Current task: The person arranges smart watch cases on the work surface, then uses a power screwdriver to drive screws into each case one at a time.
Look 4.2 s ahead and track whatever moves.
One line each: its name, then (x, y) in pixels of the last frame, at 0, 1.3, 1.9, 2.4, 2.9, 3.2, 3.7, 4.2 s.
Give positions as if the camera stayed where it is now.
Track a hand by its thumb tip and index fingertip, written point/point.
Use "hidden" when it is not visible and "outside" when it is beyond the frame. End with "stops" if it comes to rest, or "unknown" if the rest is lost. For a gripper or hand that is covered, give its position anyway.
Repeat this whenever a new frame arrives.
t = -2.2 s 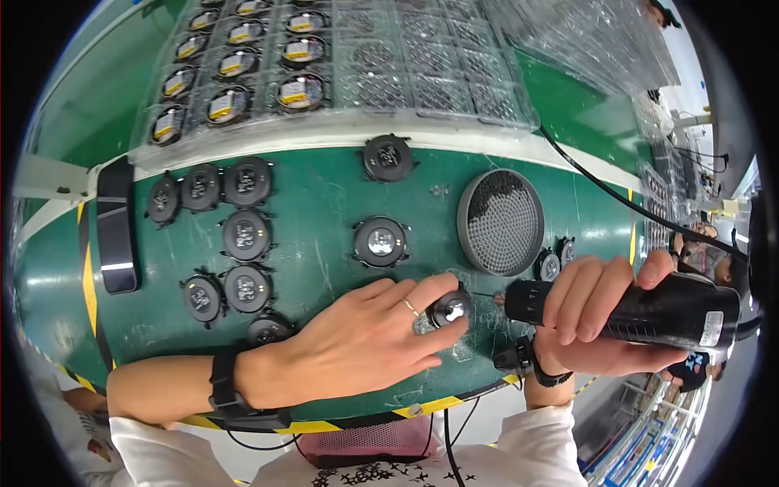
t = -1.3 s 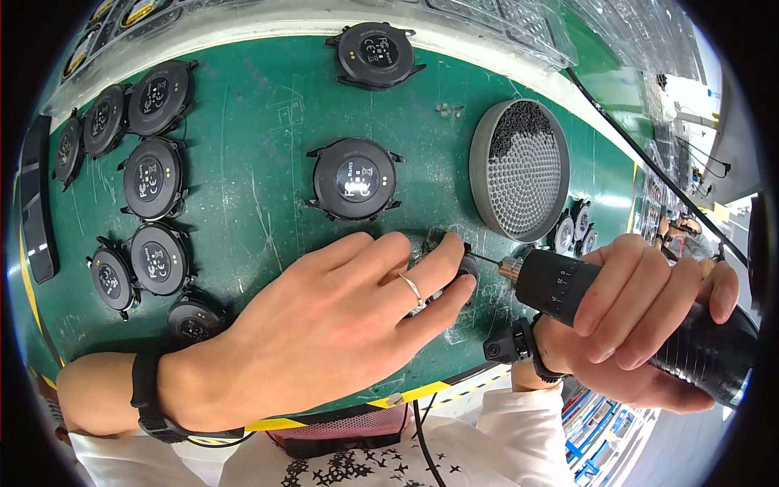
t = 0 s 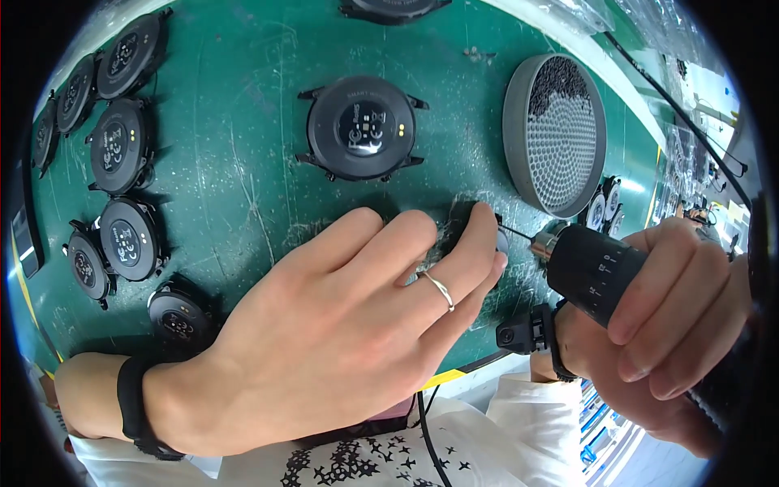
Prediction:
black electric screwdriver: (651, 310) (688, 303) (685, 324) (695, 314) (686, 311) (678, 323) (684, 340) (685, 344)
round black watch case: (477, 237) (434, 272) (386, 178) (376, 163) stops
round black watch case: (121, 146) (121, 146) (121, 146) (196, 221) (393, 296) (397, 302) (397, 302) (396, 278)
round black watch case: (130, 239) (130, 239) (130, 239) (158, 307) (298, 296) (342, 303) stops
round black watch case: (181, 317) (181, 317) (181, 317) (181, 317) (181, 317) (214, 382) (216, 319) (260, 319)
left hand: (400, 311)/(478, 258) (372, 345)/(433, 274) (351, 309)/(362, 153) (346, 372)/(310, 224) (361, 404)/(424, 326) (319, 483)/(300, 410) (386, 420)/(318, 328) (421, 393)/(429, 311)

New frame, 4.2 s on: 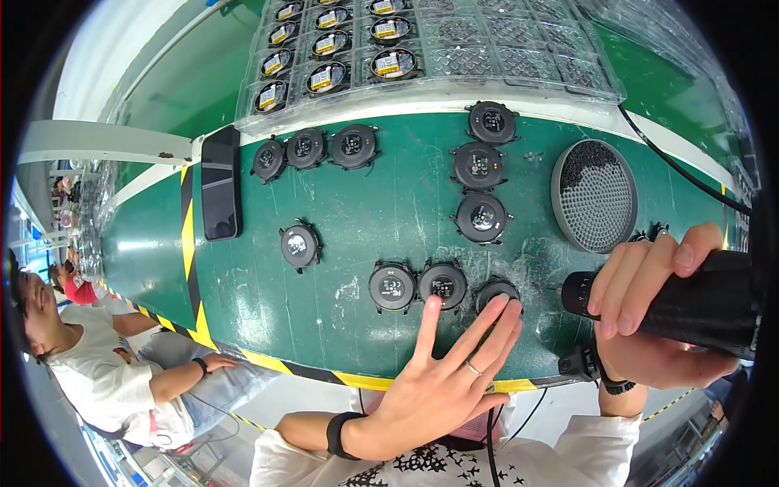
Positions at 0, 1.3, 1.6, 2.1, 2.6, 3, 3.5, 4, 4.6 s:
black electric screwdriver: (663, 301) (652, 303) (656, 310) (652, 315) (657, 310) (670, 304) (659, 306) (670, 314) (670, 317)
round black watch case: (299, 245) (361, 282) (374, 285) stops
round black watch case: (307, 147) (307, 147) (307, 147) (296, 233) (328, 263) (345, 282) stops
round black watch case: (353, 146) (353, 146) (353, 146) (353, 146) (353, 146) (319, 180) (293, 258) (304, 269) (304, 269)
round black watch case: (269, 159) (269, 159) (269, 159) (269, 159) (269, 159) (269, 159) (269, 159) (258, 179) (263, 262)
left hand: (500, 400)/(515, 324) (393, 364)/(383, 297) (334, 266)/(315, 195) (333, 298)/(305, 235) (337, 315)/(320, 245) (334, 270)/(330, 189) (340, 338)/(306, 271) (280, 244)/(261, 179) (298, 313)/(257, 257)
right hand: (729, 380)/(684, 249) (699, 376)/(682, 256) (708, 386)/(683, 263) (695, 395)/(684, 276) (719, 382)/(681, 267) (730, 356)/(677, 258) (718, 376)/(665, 251) (726, 378)/(687, 264) (720, 403)/(703, 261)

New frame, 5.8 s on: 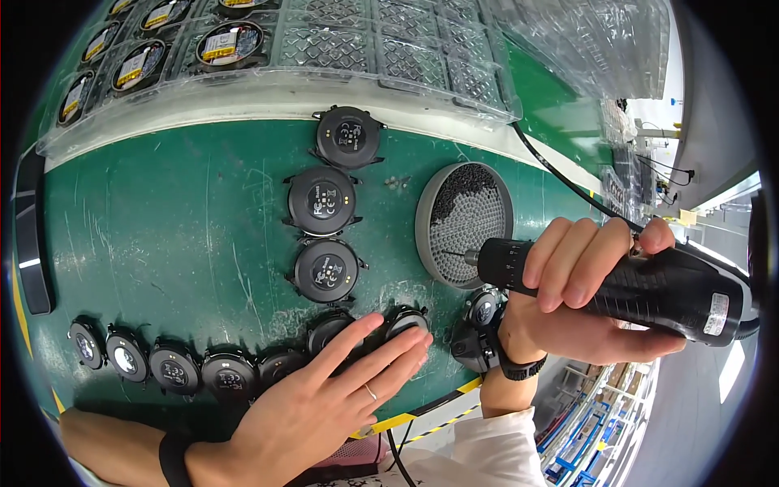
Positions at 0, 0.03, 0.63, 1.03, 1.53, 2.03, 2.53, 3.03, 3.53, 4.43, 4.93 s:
black electric screwdriver: (615, 284) (613, 284) (609, 318) (604, 335) (577, 363) (572, 364) (558, 366) (588, 347) (623, 245) (581, 370) (562, 368)
right hand: (686, 351)/(662, 215) (685, 352)/(660, 216) (677, 399)/(679, 285) (679, 390)/(674, 306) (646, 432)/(642, 353) (642, 438)/(638, 357) (613, 448)/(614, 368) (664, 414)/(650, 331) (689, 303)/(668, 190) (641, 448)/(659, 365) (623, 455)/(640, 364)

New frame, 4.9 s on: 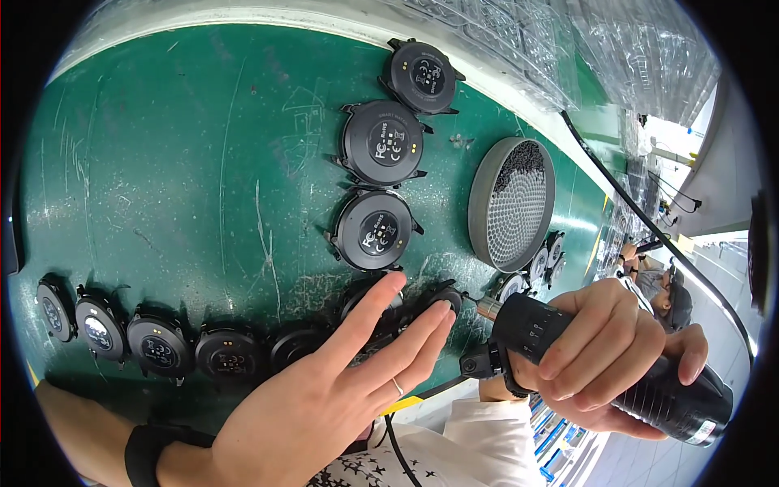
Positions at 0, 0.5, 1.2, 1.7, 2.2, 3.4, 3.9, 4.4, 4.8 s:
black electric screwdriver: (609, 365) (595, 372) (650, 336) (655, 262) (655, 258) (627, 347) (639, 348) (631, 351) (622, 359)
round black watch case: (442, 302) (440, 303) (434, 309) (441, 304) (444, 297) (444, 298) (465, 308) stops
left hand: (372, 385)/(416, 334) (369, 386)/(417, 331) (384, 387)/(427, 332) (382, 382)/(419, 333) (370, 384)/(423, 325) (370, 383)/(423, 325) (420, 333)/(440, 317) (414, 335)/(425, 327) (408, 327)/(417, 309)
right hand: (649, 452)/(683, 368) (625, 474)/(661, 392) (683, 402)/(710, 308) (695, 333)/(709, 211) (696, 331)/(707, 203) (680, 413)/(698, 328) (687, 379)/(693, 313) (676, 386)/(685, 311) (675, 397)/(678, 317)

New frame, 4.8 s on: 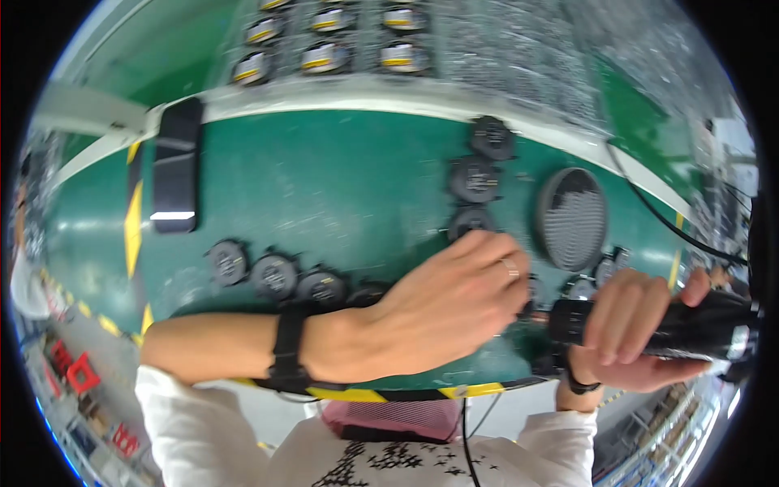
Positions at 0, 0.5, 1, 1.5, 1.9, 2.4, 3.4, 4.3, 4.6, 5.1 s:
black electric screwdriver: (651, 326) (645, 333) (645, 311) (635, 312) (636, 313) (622, 310) (688, 264) (685, 244) (684, 243) (672, 318)
round black watch case: (531, 293) (527, 292) (523, 290) (523, 289) (523, 287) (523, 286) (509, 297) (519, 295) stops
left hand: (493, 314)/(499, 297) (494, 330)/(506, 295) (465, 367)/(505, 313) unknown
right hand: (710, 367)/(694, 281) (696, 388)/(694, 294) (697, 378)/(694, 272) (691, 389)/(690, 281) (691, 388)/(690, 281) (667, 404)/(675, 290) (727, 329)/(718, 213) (730, 304)/(710, 198) (731, 303)/(709, 199) (726, 373)/(730, 281)

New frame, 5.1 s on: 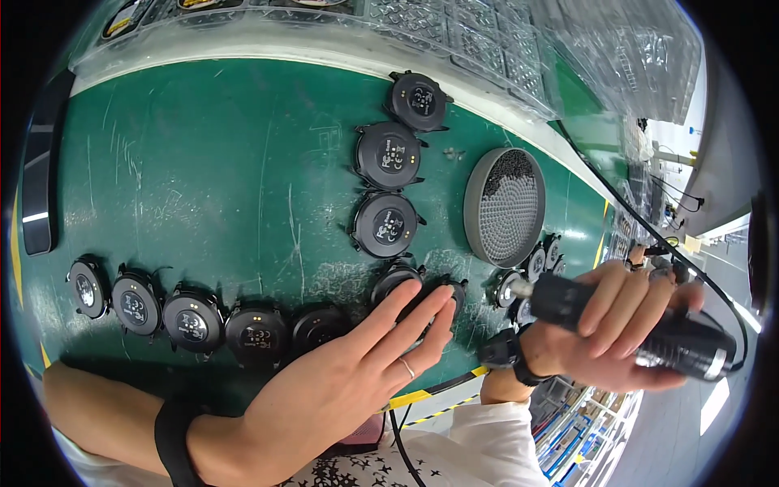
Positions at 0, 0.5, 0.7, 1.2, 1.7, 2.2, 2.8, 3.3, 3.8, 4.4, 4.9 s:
black electric screwdriver: (627, 323) (601, 334) (598, 334) (579, 340) (577, 344) (644, 269) (640, 248) (635, 289) (599, 339) (600, 330) (630, 313)
round black watch case: (446, 298) (444, 297) (444, 297) (445, 298) (441, 296) (440, 243) (435, 225) stops
round black watch case: (397, 290) (397, 290) (397, 290) (397, 290) (397, 290) (399, 305) (400, 321) (427, 300) (434, 299) (433, 297) (441, 312)
right hand: (688, 377)/(697, 293) (664, 406)/(669, 310) (665, 407)/(668, 308) (633, 437)/(650, 332) (609, 457)/(644, 353) (685, 329)/(689, 216) (675, 308)/(672, 203) (685, 351)/(697, 264) (656, 413)/(670, 311) (663, 406)/(673, 303) (685, 340)/(676, 266)

